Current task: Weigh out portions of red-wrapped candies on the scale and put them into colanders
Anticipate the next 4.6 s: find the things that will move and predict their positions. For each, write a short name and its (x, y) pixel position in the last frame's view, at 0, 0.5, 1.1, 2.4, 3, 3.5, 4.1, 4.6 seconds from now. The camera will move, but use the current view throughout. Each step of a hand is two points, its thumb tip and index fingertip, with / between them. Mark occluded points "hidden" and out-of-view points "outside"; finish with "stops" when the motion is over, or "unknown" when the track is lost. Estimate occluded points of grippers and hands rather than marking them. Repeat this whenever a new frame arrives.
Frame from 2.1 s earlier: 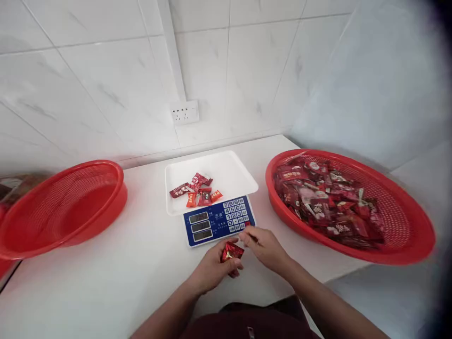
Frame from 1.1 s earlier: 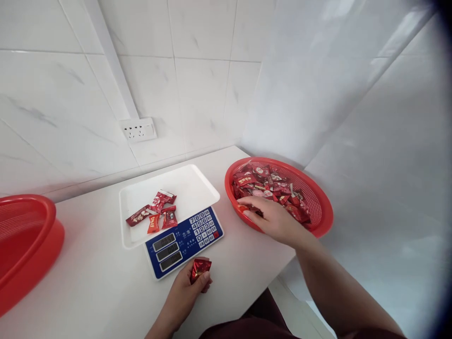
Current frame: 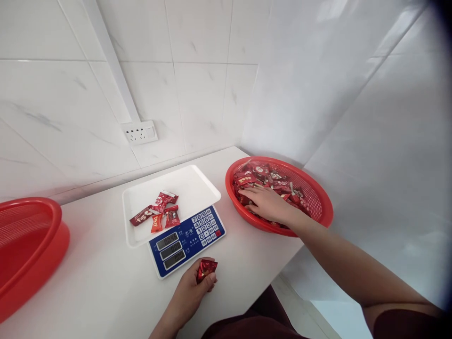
red plastic colander: (25, 250) (25, 250) (25, 250) (25, 250) outside outside (39, 262) (39, 262)
shiny red candies: (206, 269) (207, 270) (207, 271) (208, 270) (210, 279) (210, 281) (210, 284) (209, 286)
long dark red candy: (141, 216) (141, 216) (141, 216) (141, 216) (141, 216) (141, 216) (152, 217) hidden
red candy packet with white print: hidden hidden (239, 186) (186, 199) stops
left hand: (216, 271)/(216, 263) (217, 274)/(217, 264) (216, 276)/(217, 269) (213, 287)/(210, 269) (56, 258)/(36, 249) (105, 252)/(95, 244) (161, 221)/(153, 204) (87, 216)/(76, 211)
right hand: (249, 204)/(239, 193) (256, 205)/(251, 196) (249, 183)/(245, 180) (211, 263)/(211, 264) (209, 275)/(215, 279) (208, 280)/(214, 281) (209, 282)/(216, 282) (209, 285)/(216, 284)

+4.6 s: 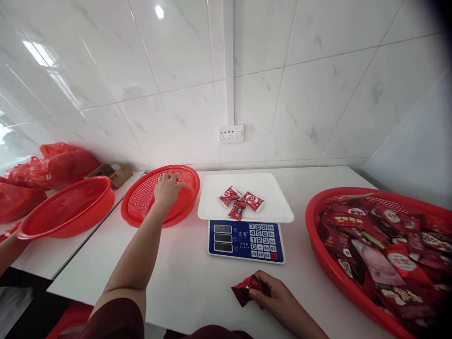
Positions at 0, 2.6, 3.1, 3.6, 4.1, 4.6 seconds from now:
left hand: (185, 181)/(182, 176) (240, 234)/(247, 228) (237, 236)/(243, 231) (238, 236)/(245, 231) (236, 241)/(245, 236) (239, 241)/(245, 237)
right hand: (246, 287)/(254, 294) (423, 326)/(389, 285) (401, 312)/(367, 285) unknown

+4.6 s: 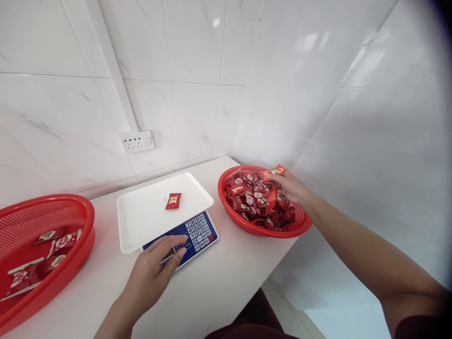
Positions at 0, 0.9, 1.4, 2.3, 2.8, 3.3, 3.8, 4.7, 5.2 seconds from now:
large red candy packet: hidden (181, 263) (199, 301) (178, 320) (79, 336) (151, 273) (159, 217) stops
small orange-red candy: hidden (162, 241) outside outside outside (192, 317) (196, 305) hidden hidden
small orange candy: (277, 171) (170, 241) (188, 206) (178, 205) stops
red candy with gold end: hidden hidden (182, 210) (189, 198) stops
dark candy with red ends: hidden hidden (196, 270) (173, 296) (59, 334) (129, 282) (158, 276) (192, 286) (189, 262)
left hand: (182, 249)/(187, 241) (184, 240)/(188, 223) (195, 270)/(209, 272) (169, 310)/(190, 297) outside/(74, 315) (135, 272)/(144, 271) (166, 269)/(164, 268) (194, 275)/(194, 279) (181, 254)/(184, 254)
right hand: (263, 176)/(264, 177) (182, 236)/(178, 236) (186, 209)/(188, 213) (193, 204)/(190, 187) outside (192, 320)/(183, 330) (197, 309)/(187, 313) (198, 282)/(204, 288) (200, 279)/(205, 287)

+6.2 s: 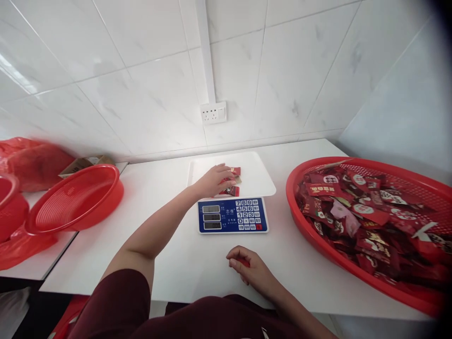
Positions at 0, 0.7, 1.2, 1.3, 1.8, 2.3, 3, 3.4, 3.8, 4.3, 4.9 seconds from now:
red plastic colander: (76, 199) (76, 199) (76, 199) (76, 199) (76, 199) (76, 199) (115, 182) (140, 178) (123, 181) stops
large red candy packet: (207, 184) (207, 184) (207, 184) (207, 184) (207, 184) (207, 184) (207, 184) (207, 184) (211, 187) (205, 188) (164, 188)
small orange-red candy: hidden (238, 258) (220, 202) (221, 183) (214, 175) stops
left hand: (235, 182)/(236, 182) (242, 264)/(244, 256) (219, 205)/(223, 199) (216, 193)/(219, 185) (223, 248)/(227, 246) (231, 263)/(234, 261) (150, 190)/(143, 189) (178, 198)/(173, 190) (216, 193)/(216, 180) (205, 194)/(209, 185) (178, 190)/(178, 183)
right hand: (228, 257)/(228, 258) (243, 238)/(231, 229) (242, 239)/(228, 235) (242, 239)/(228, 235) (226, 258)/(222, 260) (223, 260)/(224, 264) (223, 260)/(220, 258) (222, 260)/(219, 259) (224, 261)/(220, 259) stops

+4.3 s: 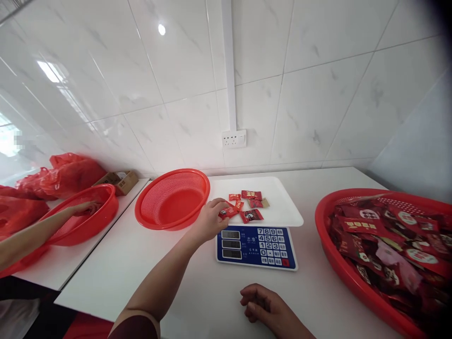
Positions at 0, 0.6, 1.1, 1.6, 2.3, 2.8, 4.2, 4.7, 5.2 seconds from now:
large red candy packet: (227, 211) (186, 206) (178, 207) stops
red candy with gold end: (260, 202) (260, 202) (260, 202) (260, 202) (263, 203) (255, 204) (185, 194) stops
dark candy with red ends: (251, 216) (251, 216) (251, 216) (251, 216) (255, 212) hidden (157, 218) stops
pink candy packet: (393, 257) (393, 257) (393, 257) (393, 257) (393, 257) (393, 257) (390, 254) (414, 236) (244, 215)
dark red candy with white label: hidden hidden hidden hidden hidden hidden hidden (441, 246) (257, 226)
left hand: (226, 217)/(231, 208) (199, 210)/(199, 203) (229, 208)/(230, 197) (225, 198)/(233, 194) (267, 222)/(268, 199) (256, 203)/(253, 204) (277, 251)/(285, 258) (263, 245)/(269, 249) (241, 220)/(247, 215)
right hand: (247, 303)/(241, 297) (246, 303)/(241, 297) (246, 302)/(241, 298) (248, 305)/(242, 299) (247, 304)/(243, 298) (247, 304)/(241, 297) (390, 273)/(375, 238) (401, 241)/(398, 220) (246, 229)/(246, 213)

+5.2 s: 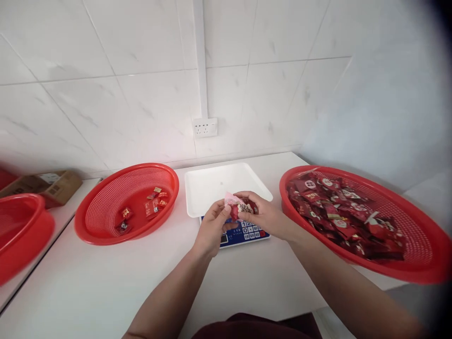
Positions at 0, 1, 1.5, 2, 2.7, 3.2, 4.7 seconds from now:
pink candy packet: (231, 201) (220, 199) (223, 189) stops
dark red candy with white label: (244, 208) (234, 199) (239, 187) stops
handful of red candies: hidden hidden hidden hidden hidden (360, 208) (313, 227)
left hand: (233, 205)/(234, 200) (216, 197)/(210, 191) (205, 191)/(200, 184) (211, 193)/(210, 189) (216, 196)/(214, 194) (217, 197)/(216, 194) (259, 227)/(257, 211)
right hand: (238, 213)/(233, 198) (228, 192)/(223, 188) (266, 189)/(261, 176) (362, 222)/(345, 218) (329, 240)/(322, 209) (369, 212)/(344, 204) (302, 204)/(298, 201)

